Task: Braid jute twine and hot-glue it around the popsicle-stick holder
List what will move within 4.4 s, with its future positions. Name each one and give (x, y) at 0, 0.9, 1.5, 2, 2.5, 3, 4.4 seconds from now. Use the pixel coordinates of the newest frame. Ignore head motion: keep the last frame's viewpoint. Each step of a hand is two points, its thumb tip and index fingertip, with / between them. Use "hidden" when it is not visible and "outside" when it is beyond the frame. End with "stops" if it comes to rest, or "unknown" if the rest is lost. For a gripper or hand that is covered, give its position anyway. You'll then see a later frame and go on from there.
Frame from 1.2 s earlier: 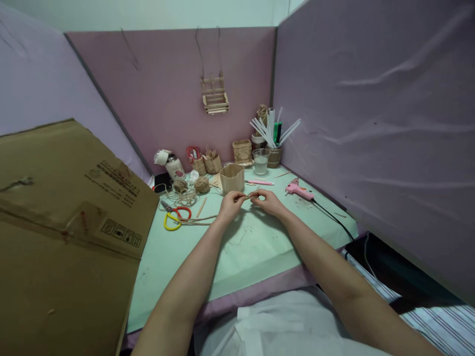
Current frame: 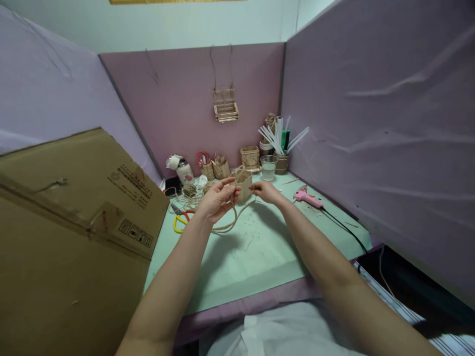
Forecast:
braided jute twine: (226, 229) (224, 236) (221, 241) (228, 242) (228, 240) (229, 233) (239, 241)
left hand: (236, 186)/(232, 179) (228, 210)/(230, 203) (222, 198)/(227, 203) (228, 199)/(226, 201) (229, 200)/(229, 200) (235, 207)/(237, 206) (240, 211)/(241, 213)
right hand: (252, 189)/(249, 190) (270, 194)/(265, 194) (271, 181)/(267, 178) (254, 200)/(245, 188) (244, 207)/(245, 202) (245, 196)/(239, 191) (240, 200)/(233, 201)

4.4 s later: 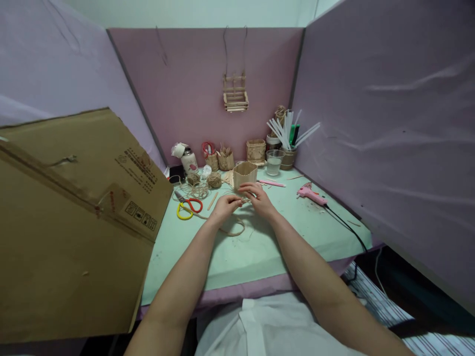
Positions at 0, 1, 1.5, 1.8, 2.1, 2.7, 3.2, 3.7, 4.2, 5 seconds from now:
left hand: (244, 202)/(245, 204) (238, 195)/(241, 195) (239, 198)/(241, 202) (240, 198)/(241, 201) (238, 198)/(241, 202) (240, 202)/(243, 204) (242, 198)/(243, 204) (240, 198)/(240, 201) stops
right hand: (244, 191)/(237, 192) (250, 186)/(248, 191) (242, 195)/(242, 197) (243, 197)/(239, 192) (241, 197)/(238, 199) (242, 194)/(242, 200) (240, 194)/(243, 198) (240, 195)/(242, 200) (243, 195)/(244, 195) (241, 197)/(241, 199)

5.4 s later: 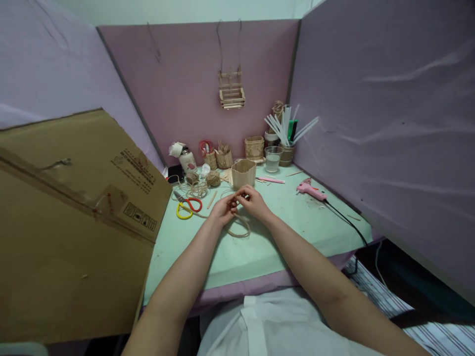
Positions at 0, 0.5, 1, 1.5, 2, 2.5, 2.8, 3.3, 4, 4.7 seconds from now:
left hand: (238, 193)/(236, 196) (240, 199)/(241, 199) (244, 201)/(243, 205) (251, 202)/(249, 206) (245, 197)/(245, 200) (246, 199)/(247, 203) (250, 201)/(249, 207) (253, 204)/(252, 210) (247, 199)/(248, 203) (236, 198)/(239, 201)
right hand: (236, 196)/(236, 197) (239, 193)/(240, 194) (246, 187)/(249, 193) (254, 181)/(258, 188) (252, 178)/(254, 186) (241, 192)/(242, 196) (245, 186)/(249, 192) (250, 183)/(255, 190) (254, 183)/(255, 192) (239, 194)/(237, 198)

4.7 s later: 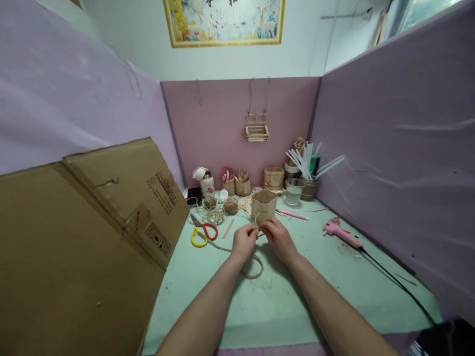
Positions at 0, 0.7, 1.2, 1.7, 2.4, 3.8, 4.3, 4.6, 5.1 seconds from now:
braided jute twine: (260, 272) (261, 272) (262, 272) (264, 273) (262, 273) (271, 277) (266, 274) stops
left hand: (257, 229)/(260, 234) (258, 231)/(263, 235) (262, 232)/(266, 236) (264, 233)/(264, 240) (259, 229)/(260, 231) (260, 227)/(259, 229) (265, 232)/(263, 232) stops

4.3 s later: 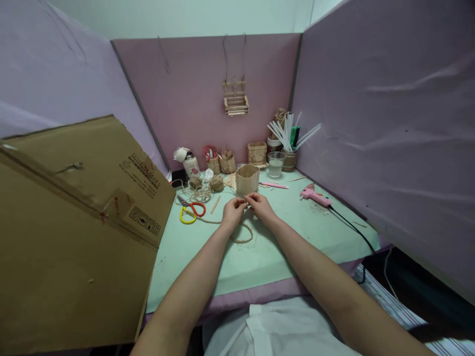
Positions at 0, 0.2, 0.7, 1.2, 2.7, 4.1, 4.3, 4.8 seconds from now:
left hand: (248, 204)/(246, 204) (246, 204)/(247, 208) (249, 205)/(248, 210) (257, 207)/(255, 212) (260, 207)/(260, 212) (244, 202)/(248, 205) (246, 203)/(250, 204) (248, 202)/(249, 207)
right hand: (244, 196)/(245, 200) (244, 198)/(245, 201) (246, 195)/(249, 201) (255, 189)/(257, 195) (256, 188)/(259, 196) (246, 197)/(247, 200) (246, 195)/(248, 199) (247, 198)/(249, 196)

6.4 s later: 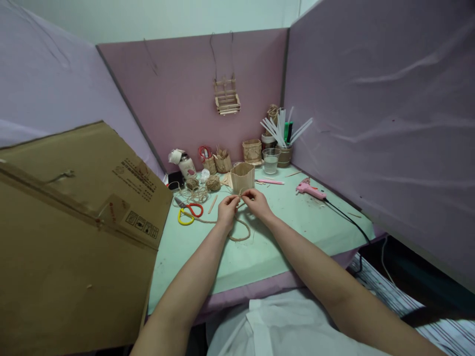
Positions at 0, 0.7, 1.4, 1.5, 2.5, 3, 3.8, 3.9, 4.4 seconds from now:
left hand: (241, 196)/(239, 197) (239, 197)/(237, 200) (243, 201)/(242, 203) (242, 202)/(243, 205) (247, 202)/(248, 203) stops
right hand: (243, 196)/(243, 197) (240, 197)/(239, 200) (240, 196)/(241, 199) (239, 197)/(241, 200) (248, 186)/(251, 191) (248, 186)/(251, 192) (249, 185)/(253, 190) (251, 182)/(252, 190) (242, 192)/(245, 197)

